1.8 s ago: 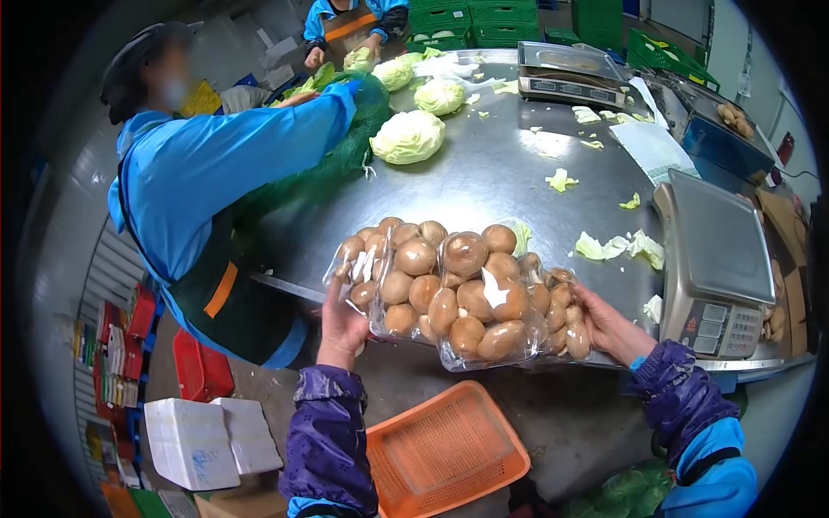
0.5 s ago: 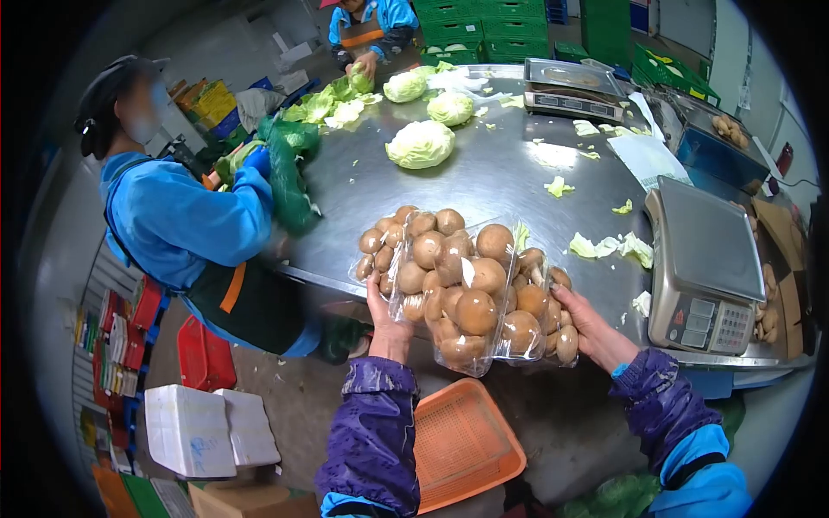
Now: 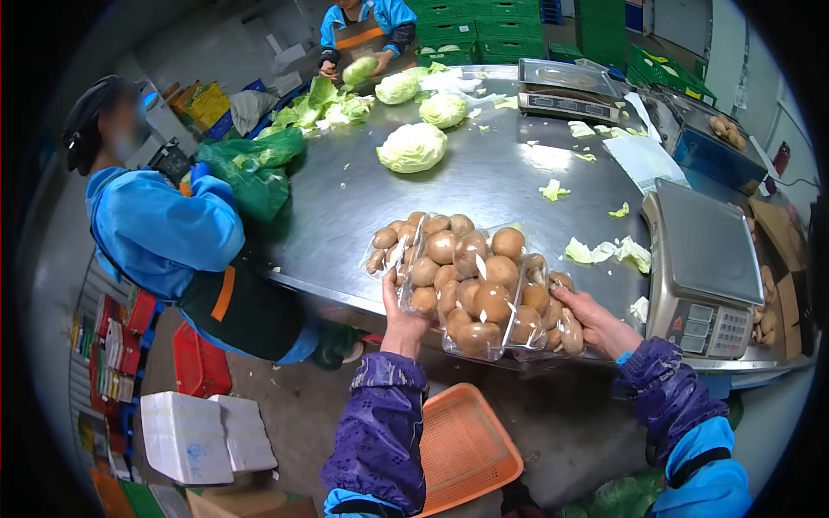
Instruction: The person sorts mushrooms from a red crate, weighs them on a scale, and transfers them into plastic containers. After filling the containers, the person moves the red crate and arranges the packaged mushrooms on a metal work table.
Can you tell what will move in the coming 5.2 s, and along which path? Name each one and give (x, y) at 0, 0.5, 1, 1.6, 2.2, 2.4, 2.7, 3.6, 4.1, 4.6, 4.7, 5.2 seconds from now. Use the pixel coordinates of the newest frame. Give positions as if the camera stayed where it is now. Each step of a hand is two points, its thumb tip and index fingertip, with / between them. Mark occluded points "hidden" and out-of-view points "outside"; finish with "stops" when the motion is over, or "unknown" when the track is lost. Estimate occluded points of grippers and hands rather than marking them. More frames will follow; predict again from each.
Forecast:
bunch of wrapped mushroom packs: (469, 287) (474, 280) (463, 290) (452, 324) (464, 326) (465, 326) (455, 328) (284, 504) outside hidden hidden hidden
wrapped mushroom pack: (482, 291) (482, 284) (471, 299) (451, 335) (414, 332) (413, 335) (431, 345) (322, 504) outside hidden hidden outside
wrapped mushroom pack: (528, 311) (525, 313) (522, 329) (503, 362) (473, 347) (473, 352) (493, 362) hidden hidden outside outside outside
left hand: (390, 267)/(422, 255) (395, 262)/(429, 250) (383, 267)/(414, 249) (369, 300)/(402, 281) (374, 322)/(399, 310) (379, 321)/(406, 308) (372, 308)/(402, 293) (232, 495)/(237, 482) unknown
right hand: (553, 288)/(546, 295) (552, 288)/(547, 292) (549, 297)/(544, 294) (540, 329)/(536, 324) (532, 327)/(523, 324) (526, 328)/(522, 328) (527, 333)/(528, 325) (374, 494)/(379, 469) outside outside outside outside

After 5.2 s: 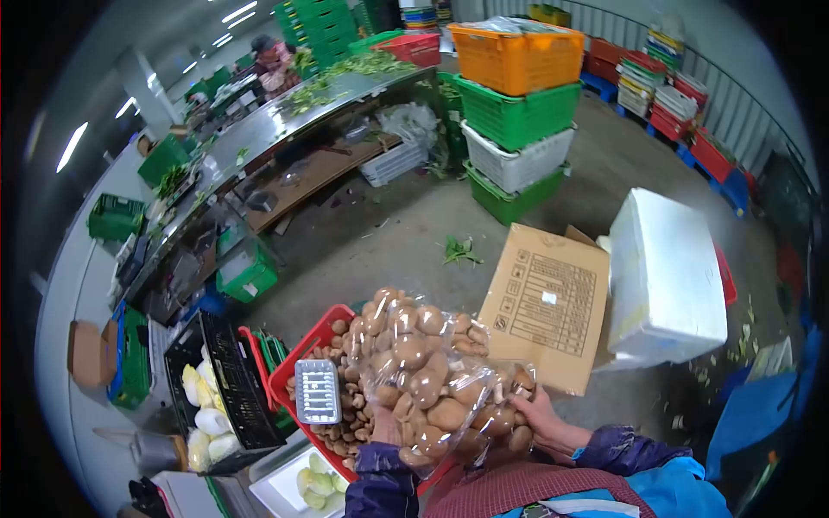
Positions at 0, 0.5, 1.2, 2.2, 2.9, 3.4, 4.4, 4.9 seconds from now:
bunch of wrapped mushroom packs: (434, 378) (420, 320) (402, 243) (316, 180) (268, 134) (249, 138) (250, 150) (250, 150)
wrapped mushroom pack: (440, 412) (440, 347) (415, 271) (326, 196) (270, 145) (251, 144) (251, 165) (250, 164)
wrapped mushroom pack: (490, 414) (478, 346) (453, 249) (347, 182) (281, 129) (258, 135) (262, 146) (263, 147)
right hand: (508, 398)/(513, 383) (486, 307)/(488, 301) (457, 215)/(455, 221) (353, 159)/(357, 164) (295, 127)/(301, 132) (269, 128)/(275, 132) (269, 130)/(273, 127) (259, 135)/(262, 139)

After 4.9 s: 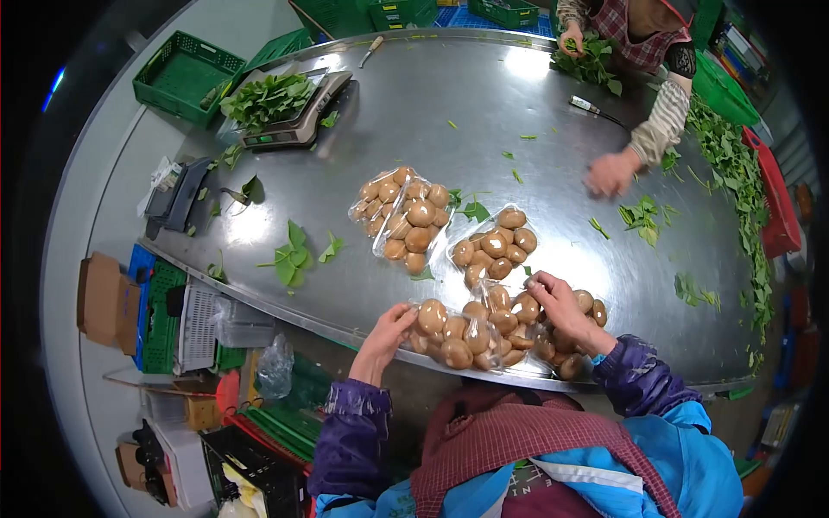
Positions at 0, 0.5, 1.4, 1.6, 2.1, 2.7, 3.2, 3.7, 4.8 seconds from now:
wrapped mushroom pack: (449, 334) (417, 317) (359, 306) (359, 306) (359, 306) (359, 306) (359, 306) hidden hidden
wrapped mushroom pack: (510, 321) (581, 266) (576, 269) (576, 269) (576, 269) (576, 269) hidden hidden hidden
left hand: (414, 309)/(419, 308) (367, 300)/(383, 297) (364, 464)/(363, 460) (410, 510)/(411, 506) outside outside outside/(362, 514) outside outside
right hand: (529, 284)/(527, 289) (632, 249)/(619, 255) (581, 212)/(577, 204) (506, 262)/(501, 257) (442, 445)/(440, 446) (407, 481)/(400, 483) (335, 442)/(345, 446) outside outside

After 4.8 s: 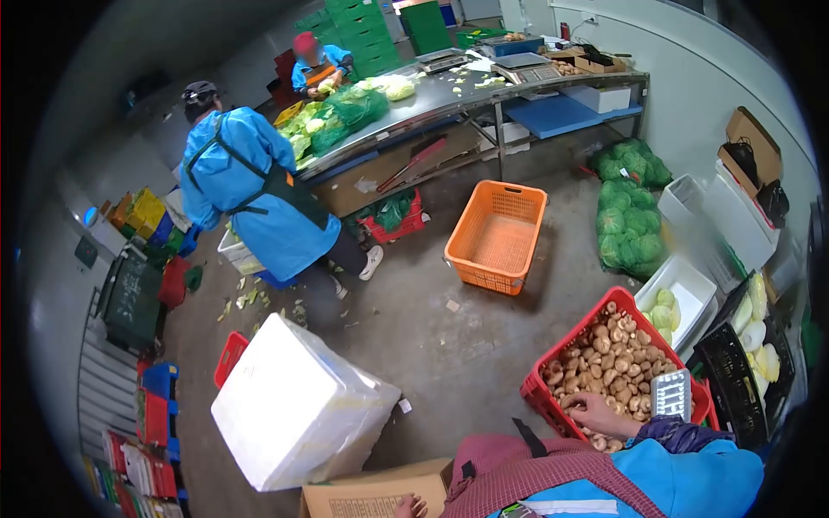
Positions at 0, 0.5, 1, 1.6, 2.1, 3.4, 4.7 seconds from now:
left hand: (411, 496)/(417, 495) (385, 385)/(384, 385) (420, 290)/(420, 296) (498, 209)/(497, 214) (527, 148)/(528, 153) (578, 74)/(575, 64) (561, 69)/(559, 63)
right hand: (570, 413)/(565, 412) (535, 319)/(531, 321) (574, 253)/(572, 255) (624, 210)/(623, 213) (616, 135)/(616, 138) (585, 76)/(586, 77) (569, 74)/(569, 74)

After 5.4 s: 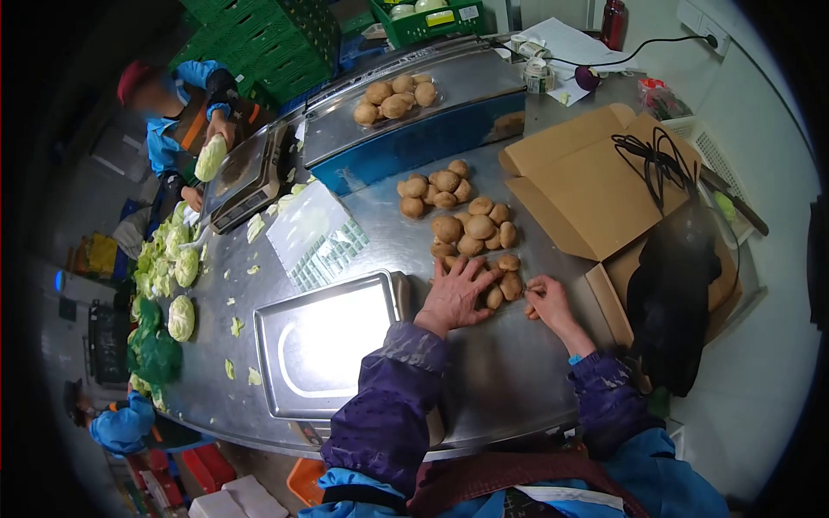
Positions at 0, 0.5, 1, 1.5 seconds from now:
brown mushroom: (446, 229) (450, 214) (460, 200) (461, 199)
left hand: (487, 310)/(497, 270) (443, 241)/(445, 204) (447, 230)/(437, 210) (459, 239)/(443, 206)
right hand: (527, 293)/(528, 286) (540, 290)/(543, 281) (540, 290)/(541, 283) (536, 277)/(540, 268)

